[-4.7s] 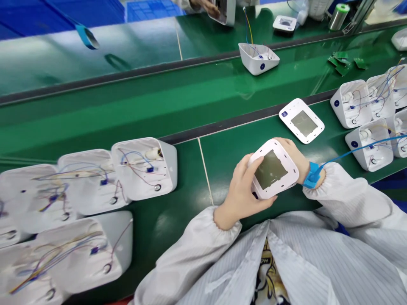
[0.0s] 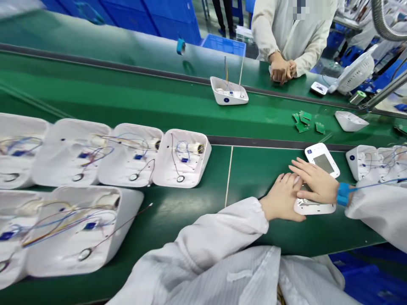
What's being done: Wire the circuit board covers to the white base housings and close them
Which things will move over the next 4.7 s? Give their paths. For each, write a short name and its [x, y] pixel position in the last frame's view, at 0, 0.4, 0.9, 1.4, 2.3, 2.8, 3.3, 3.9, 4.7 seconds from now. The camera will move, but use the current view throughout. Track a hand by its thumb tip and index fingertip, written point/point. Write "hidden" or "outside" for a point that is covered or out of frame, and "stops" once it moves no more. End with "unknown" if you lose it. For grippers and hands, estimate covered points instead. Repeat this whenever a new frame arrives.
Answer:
white monitor housing with display cover: [315, 197] [314, 197] [315, 195] [316, 203] [243, 123] [215, 112] [205, 109] [90, 113] [90, 113]
white base housing with wires: [350, 121] [350, 121] [350, 121] [350, 121] [350, 121] [350, 121] [350, 121] [307, 116] [289, 195]
left hand: [305, 219]/[304, 182] [306, 218]/[306, 178] [306, 215]/[306, 180] [303, 220]/[309, 184] [251, 197]/[256, 181] [244, 183]/[250, 173] [200, 103]/[194, 109] [254, 186]/[257, 177] [262, 196]/[265, 184]
right hand: [296, 196]/[289, 169] [295, 185]/[288, 159] [294, 188]/[287, 162] [330, 170]/[323, 166] [253, 116]/[259, 117] [231, 132]/[229, 129] [295, 184]/[289, 182] [296, 129]/[302, 126] [319, 170]/[325, 164]

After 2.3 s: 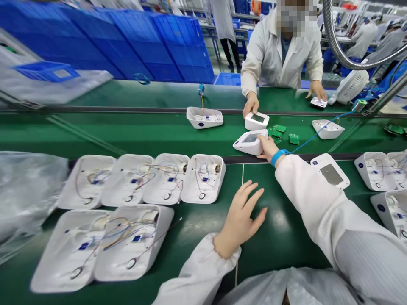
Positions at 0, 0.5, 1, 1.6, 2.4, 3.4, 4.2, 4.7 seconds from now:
white monitor housing with display cover: [251, 141] [227, 136] [219, 134] [151, 159] stops
white display cover with circuit board: [330, 172] [330, 172] [330, 172] [330, 171] [330, 169] [240, 203] [263, 201] [263, 201]
white base housing with wires: [328, 129] [328, 129] [328, 129] [306, 129] [296, 204] stops
left hand: [262, 208]/[265, 193] [255, 196]/[260, 186] [215, 130]/[211, 135] [264, 198]/[266, 190] [273, 207]/[275, 196] [225, 201]/[256, 184] [269, 229]/[288, 196] [269, 230]/[287, 197]
right hand: [259, 135]/[264, 135] [241, 151]/[239, 149] [304, 194]/[298, 192] [299, 141]/[305, 137] [327, 178]/[334, 171] [280, 230]/[275, 232] [270, 216]/[273, 220] [269, 215]/[272, 219]

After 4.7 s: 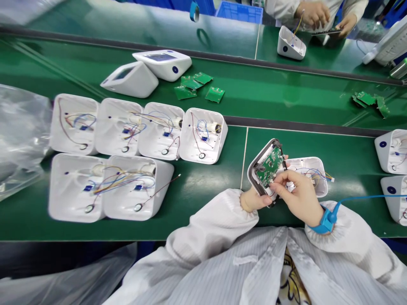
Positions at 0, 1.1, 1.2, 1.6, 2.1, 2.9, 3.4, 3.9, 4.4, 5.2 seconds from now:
white display cover with circuit board: [267, 169] [276, 175] [278, 175] [274, 169] [274, 170] [274, 170] [278, 171] [283, 171] [304, 164] [290, 160]
right hand: [272, 183]/[275, 187] [275, 184]/[267, 169] [275, 183]/[271, 163] [317, 183]/[320, 171] [306, 168]/[305, 169] [291, 169]/[290, 172] [285, 172]/[286, 179] [285, 175]/[290, 146] [297, 178]/[295, 183] [289, 162]/[292, 164]

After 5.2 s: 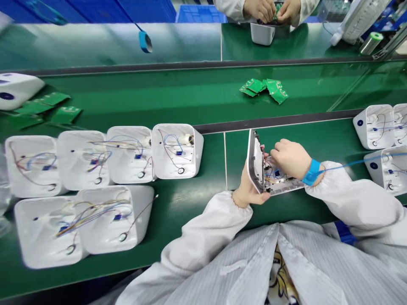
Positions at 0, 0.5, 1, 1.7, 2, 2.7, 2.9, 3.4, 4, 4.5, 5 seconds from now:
white display cover with circuit board: [256, 161] [260, 156] [264, 156] [268, 158] [271, 158] [274, 161] [278, 163] [287, 178] [288, 173] [272, 170] [279, 165]
white base housing with wires: [282, 178] [282, 178] [282, 178] [282, 178] [282, 178] [282, 178] [282, 178] [297, 185] [291, 180] [273, 176] [279, 171]
left hand: [270, 197]/[263, 153] [258, 188]/[263, 156] [263, 187]/[272, 156] [265, 188]/[268, 148] [270, 191]/[273, 148] [273, 194]/[273, 152] [275, 197]/[274, 155] [281, 199]/[289, 167] [291, 194]/[284, 152] [269, 146]/[252, 126] [271, 140]/[261, 128]
right hand: [271, 159]/[274, 161] [271, 157]/[273, 162] [274, 156]/[274, 162] [269, 181]/[273, 173] [276, 173]/[274, 172] [277, 173]/[278, 174] [279, 168]/[281, 171] [288, 165]/[281, 165] [312, 165]/[296, 165] [285, 171]/[281, 151] [285, 156]/[281, 140]

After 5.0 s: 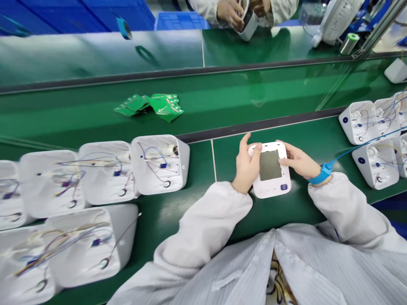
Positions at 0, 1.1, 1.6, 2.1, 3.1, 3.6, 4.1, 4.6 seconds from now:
white display cover with circuit board: [270, 169] [232, 203] [209, 207] [224, 181] hidden [235, 163] [204, 132] [148, 77]
white base housing with wires: [271, 175] [262, 188] [250, 194] [243, 184] [212, 202] [227, 187] [229, 144] [167, 94]
left hand: [259, 144]/[249, 132] [285, 192]/[273, 153] [286, 195]/[273, 153] [283, 193]/[272, 156] [283, 193]/[271, 165] [270, 182]/[232, 152] [254, 164]/[235, 140] [266, 168]/[264, 153]
right hand: [274, 159]/[271, 143] [266, 195]/[250, 166] [266, 194]/[252, 166] [260, 186]/[247, 152] [286, 168]/[290, 139] [271, 201]/[283, 164] [295, 125]/[294, 120] [257, 112]/[257, 112]

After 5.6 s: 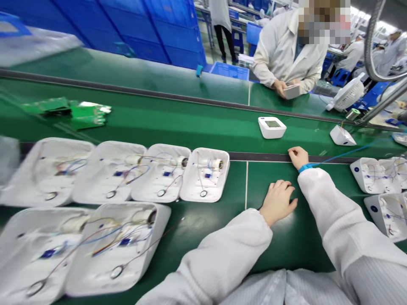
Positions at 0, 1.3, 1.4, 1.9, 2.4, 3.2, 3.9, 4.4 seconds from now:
left hand: [297, 200]/[296, 191] [288, 191]/[289, 187] [289, 192]/[288, 188] [292, 197]/[290, 185] [291, 203]/[291, 193] stops
right hand: [291, 151]/[289, 152] [280, 179]/[277, 180] [281, 179]/[277, 179] [286, 171]/[283, 171] [282, 175]/[278, 178] stops

